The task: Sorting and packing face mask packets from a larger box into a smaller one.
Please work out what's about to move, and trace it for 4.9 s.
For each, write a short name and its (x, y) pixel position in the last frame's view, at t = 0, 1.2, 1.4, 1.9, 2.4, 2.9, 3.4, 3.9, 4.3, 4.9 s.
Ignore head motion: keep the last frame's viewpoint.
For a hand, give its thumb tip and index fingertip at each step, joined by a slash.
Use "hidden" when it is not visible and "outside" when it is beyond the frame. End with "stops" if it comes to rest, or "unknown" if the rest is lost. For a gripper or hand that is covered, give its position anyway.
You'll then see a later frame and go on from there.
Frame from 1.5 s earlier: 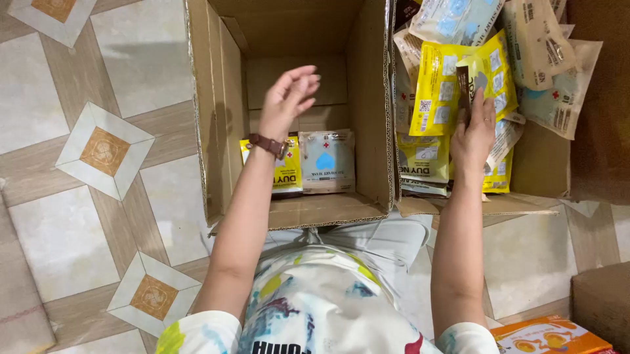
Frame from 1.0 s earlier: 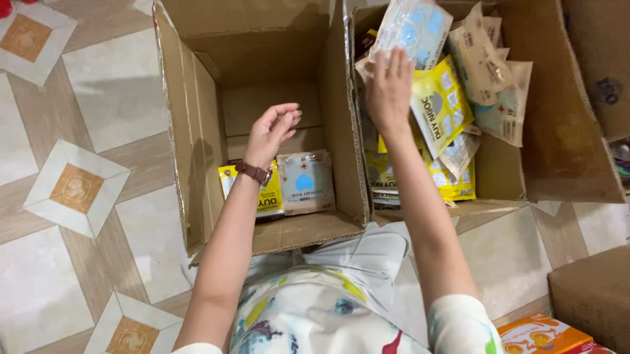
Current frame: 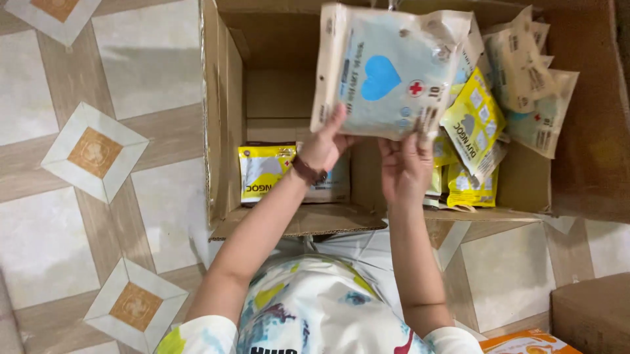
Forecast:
beige mask packet with blue heart: (389, 74) (321, 177) (321, 176) stops
yellow Duy Ngoc mask packet: (474, 122) (474, 122) (474, 122) (474, 122) (474, 122) (484, 114) (447, 122) (359, 118) (363, 135) (311, 129)
left hand: (345, 110)/(364, 104) (314, 158)/(306, 161) (315, 165)/(303, 156) (310, 168)/(291, 144) (370, 167)/(366, 125) (371, 169)/(375, 143) (377, 166)/(380, 148) (299, 120)/(304, 114) (301, 118)/(268, 71) (285, 123)/(286, 98)
right hand: (419, 139)/(421, 121) (382, 177)/(380, 161) (381, 177)/(378, 162) (382, 178)/(379, 163) (410, 170)/(418, 153) (482, 146)/(491, 132) (462, 169)/(468, 152) (378, 165)/(382, 156) (378, 163)/(382, 146) (348, 132)/(373, 95)

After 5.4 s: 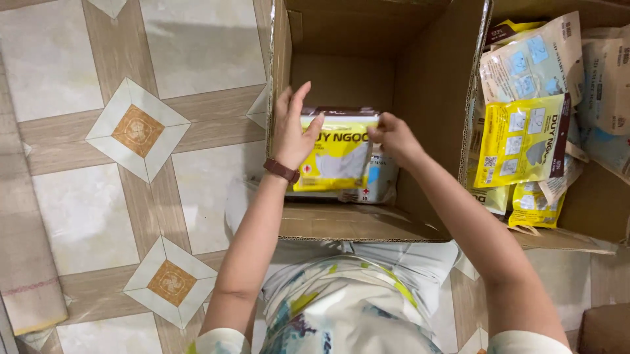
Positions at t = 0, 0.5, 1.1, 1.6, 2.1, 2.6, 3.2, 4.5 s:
yellow Duy Ngoc mask packet: (335, 149) (317, 169) (312, 171) (296, 169) stops
beige mask packet with blue heart: (532, 62) (532, 62) (532, 62) (532, 62) (543, 74) (586, 91) (628, 129) (363, 118)
left hand: (320, 117)/(305, 84) (316, 112)/(306, 86) (314, 112)/(305, 87) (374, 148)/(375, 129) (374, 156)/(378, 146) (375, 160)/(378, 151) (375, 163)/(381, 153) (326, 112)/(324, 103)
right hand: (368, 128)/(369, 129) (336, 160)/(341, 154) (331, 162)/(339, 153) (443, 176)/(433, 165) (471, 100)/(510, 74) (542, 116)/(537, 120) outside/(621, 164) (431, 188)/(435, 175)

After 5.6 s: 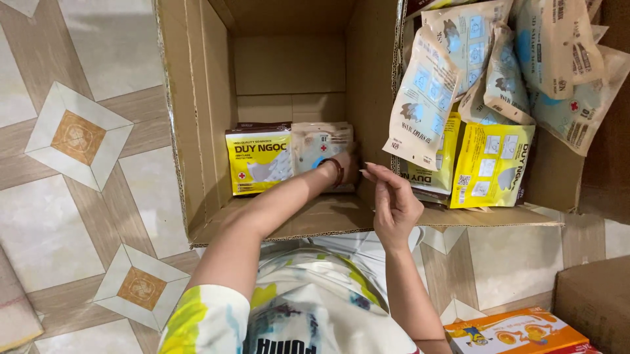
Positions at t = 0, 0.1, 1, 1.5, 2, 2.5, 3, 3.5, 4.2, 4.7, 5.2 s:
beige mask packet with blue heart: (321, 151) (321, 151) (314, 155) (317, 190) stops
yellow Duy Ngoc mask packet: (491, 165) (491, 165) (491, 165) (488, 167) (494, 166) (509, 195) (402, 177) (348, 151) (322, 157) (328, 176) (291, 161)
left hand: (359, 174)/(360, 166) (358, 173)/(360, 166) (341, 169)/(352, 142) (347, 161)/(352, 132) (340, 144)/(343, 119) (371, 166)/(376, 131) (338, 151)/(327, 79) (282, 127)/(284, 119) (268, 124)/(276, 120) (322, 178)/(349, 157) (294, 142)/(300, 127)
right hand: (381, 180)/(378, 170) (381, 179)/(379, 170) (396, 180)/(393, 173) (438, 164)/(489, 139) (458, 171)/(482, 161) (542, 219)/(551, 225) (446, 225)/(458, 179) (369, 184)/(375, 168) (350, 181)/(352, 167) (338, 174)/(336, 158) (333, 178)/(338, 149)

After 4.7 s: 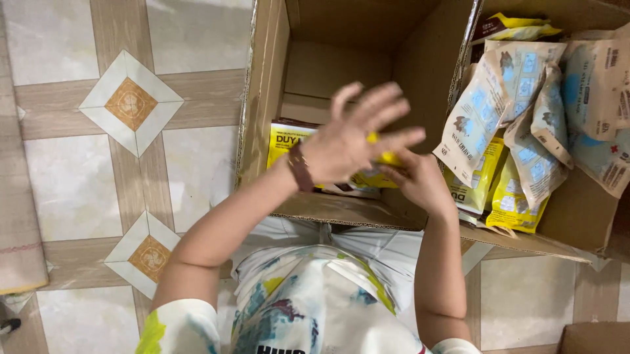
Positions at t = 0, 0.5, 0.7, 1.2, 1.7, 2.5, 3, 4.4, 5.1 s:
yellow Duy Ngoc mask packet: (379, 162) (334, 151) (305, 147) (299, 150) (297, 148) (305, 153) stops
beige mask packet with blue heart: (472, 118) (472, 118) (472, 118) (472, 118) (472, 118) (497, 107) (511, 140) (349, 133) (352, 159)
left hand: (377, 161)/(420, 135) (337, 137)/(345, 124) (308, 130)/(315, 124) (307, 125)/(309, 120) (307, 138)/(319, 113) (393, 122)/(399, 102) (474, 159)/(492, 112) (336, 115)/(327, 113) (334, 155)/(322, 142)
right hand: (384, 165)/(384, 151) (383, 165)/(392, 139) (383, 177)/(386, 162) (381, 176)/(382, 163) (399, 180)/(400, 170) (489, 150)/(494, 148) (535, 171)/(537, 175) (441, 182)/(449, 167) (434, 184)/(438, 176)

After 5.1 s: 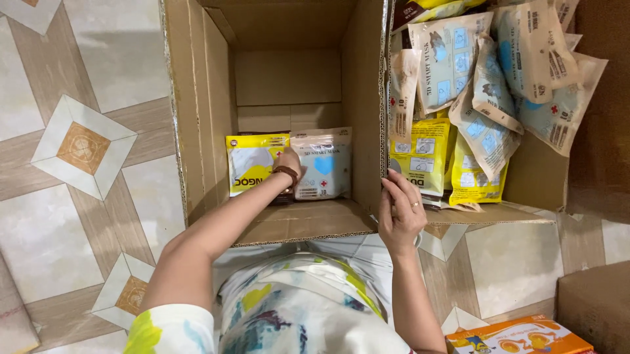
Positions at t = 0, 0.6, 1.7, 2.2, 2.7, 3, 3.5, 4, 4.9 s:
beige mask packet with blue heart: (322, 164) (319, 163) (337, 174) stops
yellow Duy Ngoc mask packet: (419, 157) (419, 157) (365, 203) (321, 142) (308, 146) (284, 169) (291, 172) (292, 171) (263, 173)
left hand: (303, 163)/(288, 153) (314, 183)/(330, 168) (337, 168)/(349, 151) (287, 146)/(287, 129) (238, 124)/(226, 102) (253, 130)/(247, 113) (256, 131)/(251, 113) (259, 130)/(255, 113) (343, 160)/(346, 145)
right hand: (386, 188)/(386, 180) (395, 189)/(397, 177) (383, 246)/(385, 253) (370, 184)/(383, 157) (334, 145)/(346, 101) (292, 153)/(297, 127) (303, 161)/(304, 127) (302, 175)/(310, 149) (425, 157)/(419, 150)

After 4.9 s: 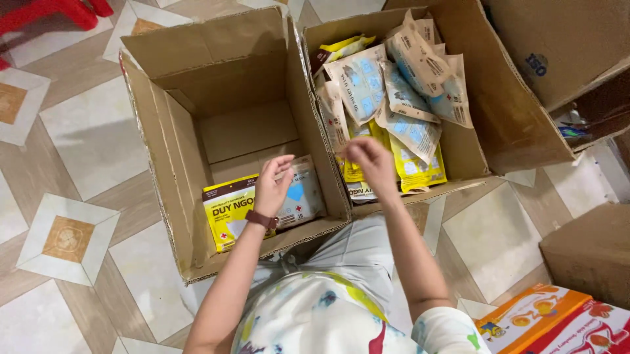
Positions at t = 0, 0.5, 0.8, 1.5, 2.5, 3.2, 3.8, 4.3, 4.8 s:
beige mask packet with blue heart: (333, 116) (343, 110) (392, 106) (260, 145) (284, 183) (286, 187) (278, 182) stops
beige mask packet with blue heart: (450, 96) (450, 96) (450, 96) (450, 96) (450, 96) (450, 96) (450, 96) (434, 89) (430, 117)
left hand: (291, 171)/(290, 158) (286, 168)/(286, 159) (299, 173)/(299, 163) (209, 142)/(213, 131) (323, 208)/(325, 205) (291, 204)/(303, 191) (305, 139)/(292, 116) (328, 166)/(314, 131) (341, 170)/(324, 132)
right hand: (351, 149)/(346, 145) (356, 129)/(353, 120) (403, 150)/(403, 144) (304, 193)/(304, 179) (318, 173)/(315, 160) (318, 171)/(314, 157) (339, 158)/(333, 151) (431, 106)/(443, 98) (438, 157)/(450, 139)

